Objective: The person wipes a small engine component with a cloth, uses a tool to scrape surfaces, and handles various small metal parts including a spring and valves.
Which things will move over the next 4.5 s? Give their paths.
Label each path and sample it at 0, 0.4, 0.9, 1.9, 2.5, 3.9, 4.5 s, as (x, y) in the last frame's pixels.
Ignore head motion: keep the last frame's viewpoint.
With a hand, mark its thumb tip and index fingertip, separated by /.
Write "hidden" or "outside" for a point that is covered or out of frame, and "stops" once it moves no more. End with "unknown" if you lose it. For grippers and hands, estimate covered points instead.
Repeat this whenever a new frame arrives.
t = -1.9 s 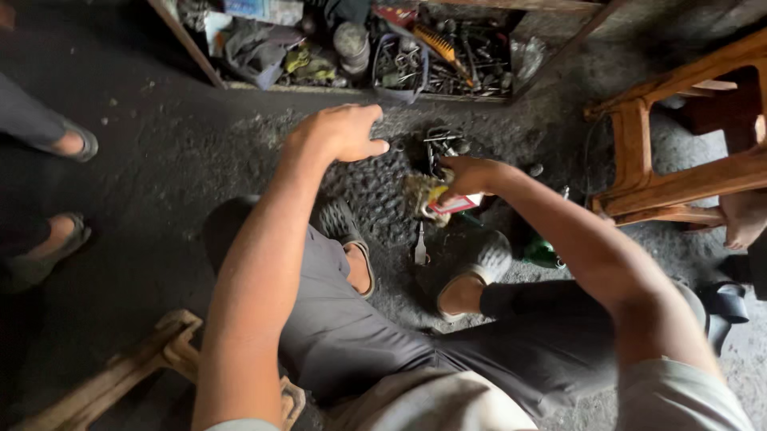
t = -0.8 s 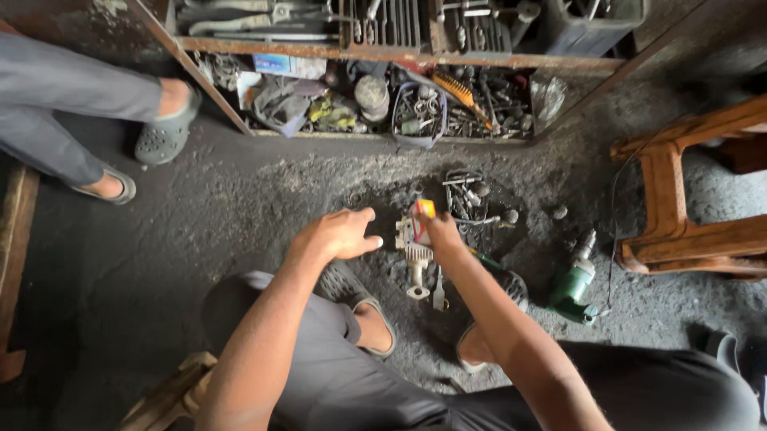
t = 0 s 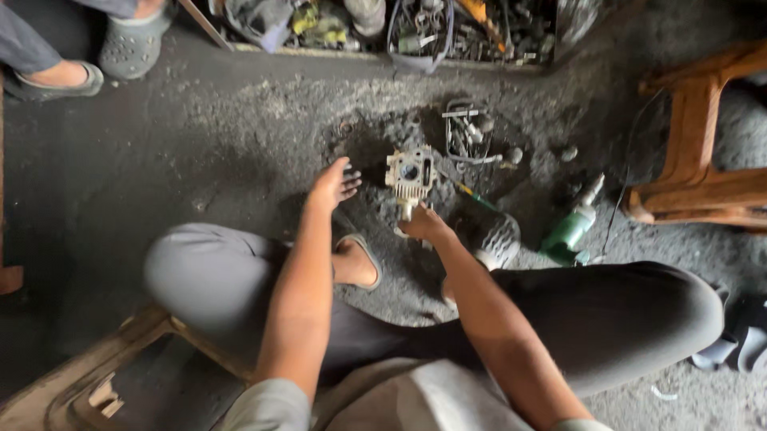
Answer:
silver finned cylinder head: (410, 174) (403, 184) (390, 194) (383, 199) (382, 202) (378, 214) (376, 216)
left hand: (345, 159)/(350, 168) (387, 210)/(397, 218) (366, 214)/(373, 216) (365, 217)/(374, 224) (363, 217)/(372, 224) (357, 217)/(366, 228) (357, 216)/(366, 226)
right hand: (401, 229)/(416, 221) (390, 247)/(395, 233) (369, 235)/(374, 227) (398, 214)/(399, 186) (385, 213)/(391, 208) (378, 194)/(393, 201) (373, 199)/(385, 200)

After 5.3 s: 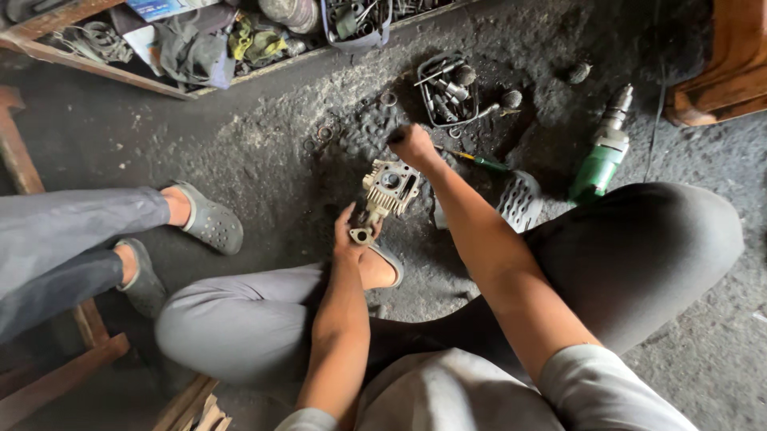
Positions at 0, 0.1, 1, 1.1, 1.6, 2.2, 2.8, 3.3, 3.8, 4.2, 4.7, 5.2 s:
silver finned cylinder head: (391, 186) (390, 181) (403, 180) (403, 180) (403, 180) (405, 177) (405, 182) stops
left hand: (353, 202)/(368, 202) (346, 201)/(363, 200) (339, 163)/(344, 166) (329, 177)/(334, 180) (335, 184)/(341, 186) (357, 174)/(359, 190) (367, 197)/(382, 200) (368, 201)/(381, 193) (374, 201)/(385, 190) stops
right hand: (390, 143)/(392, 139) (393, 147)/(397, 144) (476, 174)/(484, 179) (509, 158)/(520, 166) (357, 166)/(361, 156) (421, 181)/(419, 182) (417, 170)/(418, 167) (403, 199)/(404, 175) (397, 216)/(395, 177) (403, 207)/(403, 177) (400, 197)/(399, 183) (394, 195)/(398, 188)

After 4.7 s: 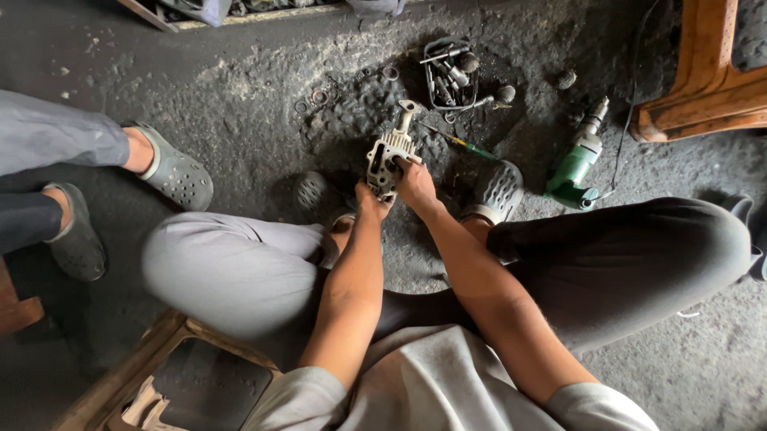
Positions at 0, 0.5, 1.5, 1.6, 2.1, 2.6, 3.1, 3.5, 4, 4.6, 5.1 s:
left hand: (366, 176)/(378, 168) (365, 178)/(376, 170) (362, 175)/(376, 168) (362, 175)/(376, 168) (362, 175)/(374, 170) (363, 175)/(375, 170) (361, 177)/(372, 169) (362, 176)/(372, 166) (361, 176)/(372, 167) (357, 173)/(370, 176) (352, 165)/(359, 174)
right hand: (397, 173)/(396, 159) (391, 170)/(395, 164) (391, 168)/(395, 159) (391, 168)/(395, 159) (392, 166)/(395, 158) (394, 167)/(397, 159) (390, 161)/(397, 158) (384, 165)/(398, 160) (398, 124)/(404, 119) (485, 89)/(480, 95) (419, 119)/(424, 118)

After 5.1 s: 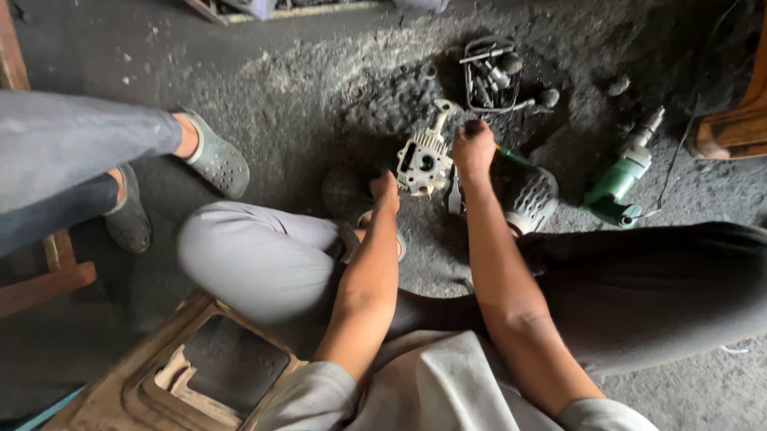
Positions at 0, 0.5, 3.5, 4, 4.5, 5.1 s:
left hand: (387, 165)/(393, 176) (389, 141)/(383, 141) unknown
right hand: (460, 126)/(466, 125) (445, 146)/(449, 153) (461, 179)/(466, 180) (466, 174)/(477, 172) (490, 140)/(490, 141) (555, 174)/(544, 153)

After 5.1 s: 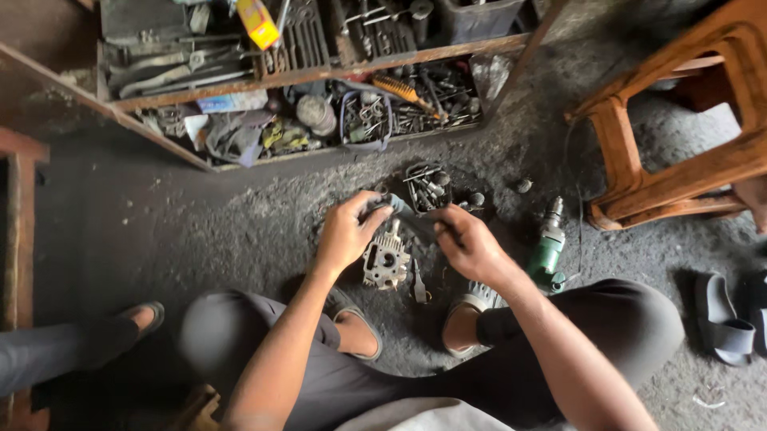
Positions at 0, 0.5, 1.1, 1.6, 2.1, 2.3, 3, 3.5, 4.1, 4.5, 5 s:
dark grey cloth: (405, 215) (405, 225) (423, 242) (410, 238) (404, 235) (400, 244) (405, 245) (438, 256) (401, 256) (396, 262) (413, 238)
left hand: (386, 209)/(378, 199) (373, 228)/(369, 225) (432, 270)/(421, 237) (395, 244)/(398, 239) (398, 231)/(400, 233) (387, 222)/(395, 227) (414, 264)/(402, 250) (404, 282)/(409, 273) (378, 253)/(388, 239) (381, 228)/(360, 237) (381, 252)/(375, 249)
right hand: (439, 230)/(430, 218) (446, 226)/(449, 226) (424, 238)/(424, 231) (428, 233)/(430, 229) (408, 247)/(413, 242) (403, 261)/(405, 251) (416, 252)/(417, 246) (475, 208)/(476, 206) (420, 228)/(433, 237) (411, 271)/(423, 266) (459, 213)/(469, 219)

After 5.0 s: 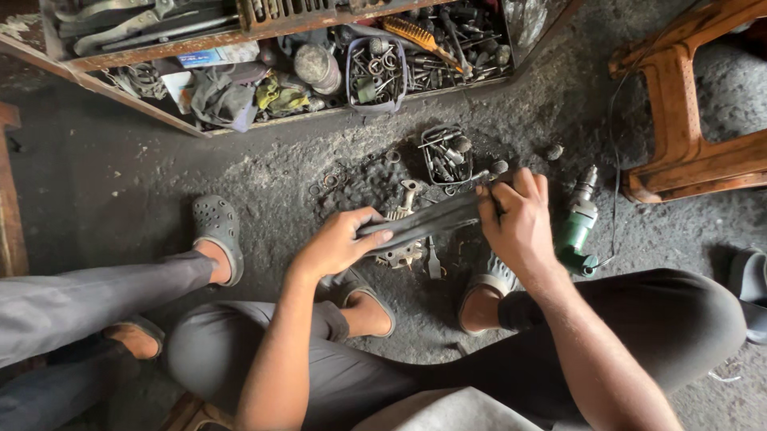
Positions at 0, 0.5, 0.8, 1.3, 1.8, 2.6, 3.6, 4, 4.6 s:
dark grey cloth: (427, 220) (421, 226) (403, 243) (397, 220) (405, 242) (403, 216) (395, 221) (401, 222) (397, 209)
left hand: (390, 236)/(382, 229) (407, 221)/(428, 221) (398, 210)/(408, 220) (384, 205)/(385, 217) (403, 220)/(413, 228) (396, 218)/(400, 203) (386, 214)/(395, 193) (408, 222)/(413, 206) (386, 204)/(384, 206)
right hand: (484, 194)/(495, 202) (414, 256)/(414, 240) (400, 276)/(393, 252) (396, 273)/(387, 240) (403, 243)/(415, 227) (427, 243)/(421, 208) (407, 238)/(407, 245) (402, 244)/(391, 239) (424, 224)/(435, 210)

